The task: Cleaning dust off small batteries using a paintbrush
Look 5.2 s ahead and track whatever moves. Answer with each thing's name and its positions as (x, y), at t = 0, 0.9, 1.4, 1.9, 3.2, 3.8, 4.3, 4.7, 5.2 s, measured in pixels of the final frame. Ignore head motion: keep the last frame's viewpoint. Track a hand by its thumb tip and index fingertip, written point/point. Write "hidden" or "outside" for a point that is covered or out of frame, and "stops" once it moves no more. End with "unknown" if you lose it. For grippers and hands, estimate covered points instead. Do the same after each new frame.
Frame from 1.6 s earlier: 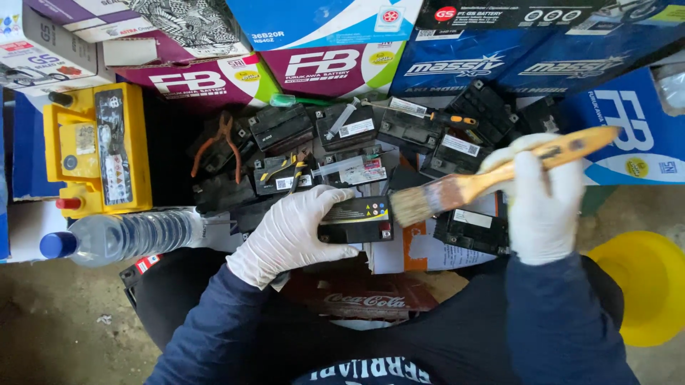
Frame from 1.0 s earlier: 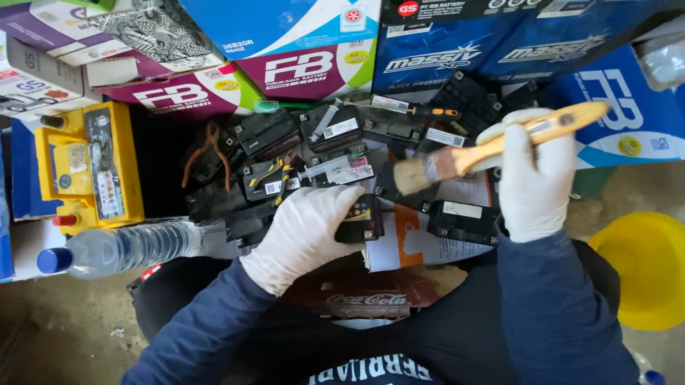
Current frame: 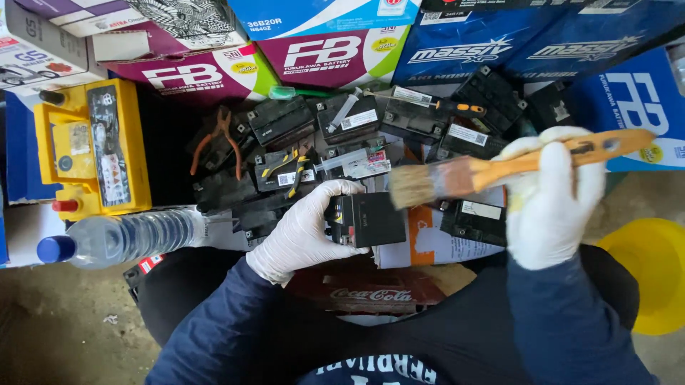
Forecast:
wooden-handled paintbrush: (519, 166) (482, 175) (462, 175) (508, 203) (538, 174) (534, 169) (497, 168) (526, 165) (514, 168)
right hand: (546, 152)/(550, 141) (504, 150)/(500, 144) (482, 160)/(479, 152) (521, 194)/(503, 190) (556, 169)/(565, 154) (546, 154)/(551, 147) (517, 145)/(515, 139) (558, 151)/(558, 142) (524, 155)/(521, 146)

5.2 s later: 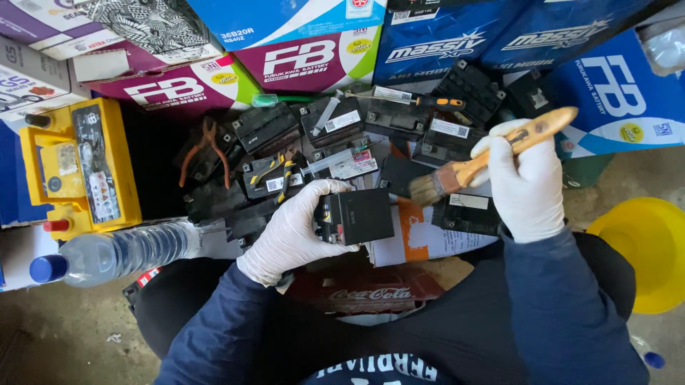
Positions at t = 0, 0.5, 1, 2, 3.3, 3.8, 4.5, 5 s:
wooden-handled paintbrush: (492, 156) (435, 176) (487, 153) (499, 248) (484, 228) (481, 237) (502, 207) (488, 242)
small black battery with warning label: (355, 217) (358, 216) (356, 217) (369, 212) (371, 212) (369, 212) stops
left hand: (357, 249)/(346, 190) (359, 247)/(347, 186) (358, 249)/(346, 190) (381, 246)/(369, 185) (372, 241)/(367, 178) (373, 241)/(367, 180) (363, 245)/(356, 174) (360, 248)/(348, 168)
right hand: (500, 143)/(497, 134) (456, 148)/(452, 142) (512, 136)/(512, 127) (482, 255)/(493, 226) (478, 227)/(474, 214) (467, 231)/(480, 226) (508, 192)/(511, 188) (479, 237)/(504, 225)

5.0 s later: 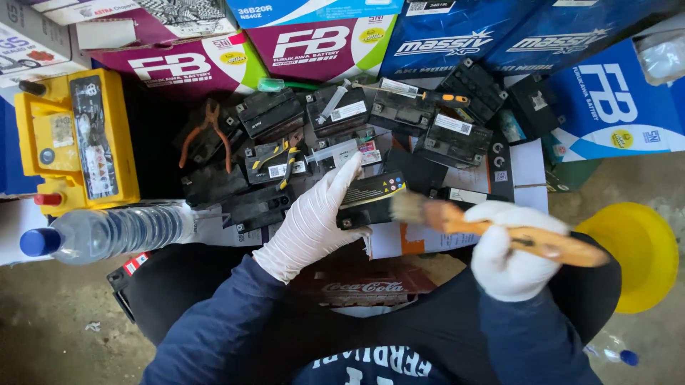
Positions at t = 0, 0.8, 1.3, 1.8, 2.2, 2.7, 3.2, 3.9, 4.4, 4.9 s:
wooden-handled paintbrush: (498, 230) (394, 293) (375, 303) (375, 323) (341, 274) (403, 221) (417, 246) (514, 211) (508, 194) (453, 202)
small black battery with warning label: (371, 201) (372, 201) (372, 203) (373, 204) (374, 203) (374, 204) (374, 201) (354, 203) (370, 210) (369, 212)
left hand: (365, 237)/(359, 156) (363, 240)/(340, 150) (364, 240)/(340, 153) (360, 239)/(341, 155) (361, 241)/(346, 162) (361, 241)/(352, 171) (358, 240)/(352, 173) (348, 234)/(347, 172) (374, 236)/(358, 167) (368, 239)/(360, 178)
right hand: (490, 225)/(514, 215) (383, 300)/(396, 310) (367, 304)/(387, 324) (361, 320)/(367, 327) (314, 286)/(324, 263) (389, 219)/(388, 198) (412, 246)/(403, 226) (516, 202)/(527, 193) (516, 184)/(521, 176) (461, 189)/(458, 179)

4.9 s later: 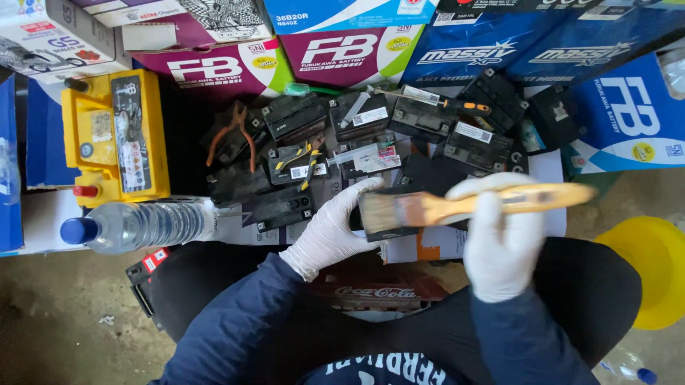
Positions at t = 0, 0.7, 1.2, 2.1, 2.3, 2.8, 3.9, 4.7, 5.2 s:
wooden-handled paintbrush: (476, 203) (482, 203) (502, 197) (498, 203) (487, 213) (481, 222) (448, 198) (484, 185) (499, 188)
right hand: (485, 191)/(482, 182) (493, 190)/(482, 189) (510, 185)/(506, 180) (507, 188)/(500, 185) (494, 202)/(497, 193) (484, 215)/(464, 211) (460, 183)/(448, 179) (486, 172)/(482, 167) (496, 174)/(491, 168)

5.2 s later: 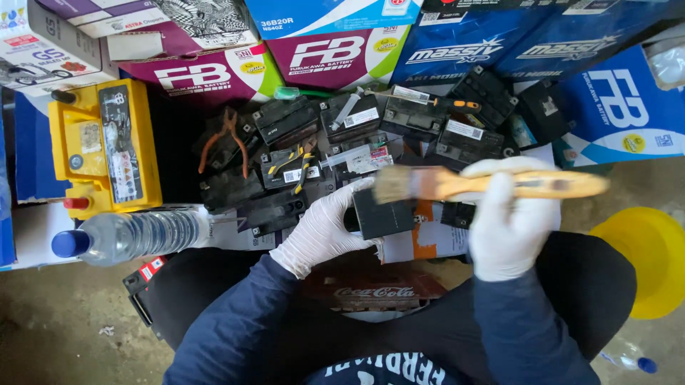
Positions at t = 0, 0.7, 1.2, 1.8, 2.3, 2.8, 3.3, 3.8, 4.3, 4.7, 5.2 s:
wooden-handled paintbrush: (489, 185) (438, 200) (440, 198) (475, 190) (482, 193) (492, 186) (496, 186) (498, 184) (493, 178) (529, 169) (524, 166)
left hand: (384, 240)/(376, 178) (379, 238)/(379, 196) (377, 240)/(377, 193) (379, 240)/(375, 178) (383, 240)/(376, 178) (379, 243)/(375, 179) (380, 242)/(375, 181) (379, 241)/(375, 180) (386, 240)/(379, 178) (379, 237)/(376, 179) (386, 244)/(365, 164)
right hand: (485, 171)/(480, 165) (446, 192)/(445, 186) (452, 187)/(451, 181) (484, 173)/(482, 168) (490, 174)/(487, 172) (509, 175)/(509, 165) (508, 179)/(506, 169) (515, 172)/(516, 164) (506, 155)/(507, 149) (549, 158)/(548, 148) (544, 156)/(548, 145)

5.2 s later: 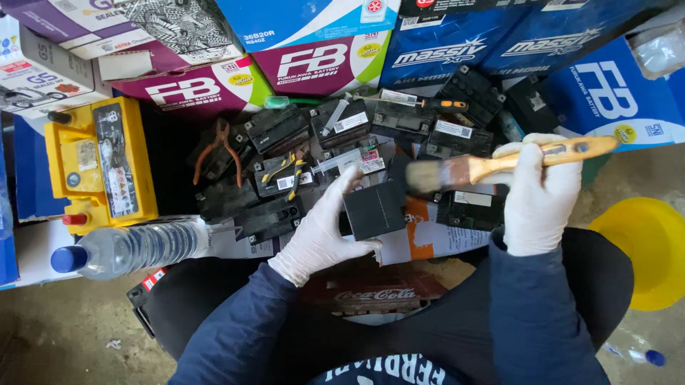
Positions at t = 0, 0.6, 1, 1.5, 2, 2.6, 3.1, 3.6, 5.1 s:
wooden-handled paintbrush: (512, 163) (502, 163) (501, 160) (492, 163) (482, 166) (470, 175) (494, 168) (528, 156) (477, 163)
small black battery with warning label: (375, 210) (378, 212) (379, 217) (371, 216) (359, 214) (361, 212) (367, 212) (377, 222) (365, 208)
left hand: (379, 246)/(355, 168) (395, 244)/(376, 160) (384, 252)/(367, 184) (366, 251)/(356, 178) (352, 244)/(342, 181) (357, 240)/(351, 182) (363, 248)/(364, 182) (375, 252)/(397, 202) (367, 233)/(375, 228)
right hand: (530, 152)/(533, 141) (520, 147)/(520, 142) (535, 142)/(532, 136) (499, 145)/(504, 138) (491, 150)/(485, 144) (480, 158)/(476, 155) (501, 148)/(498, 143) (543, 139)/(542, 136) (486, 149)/(487, 142)

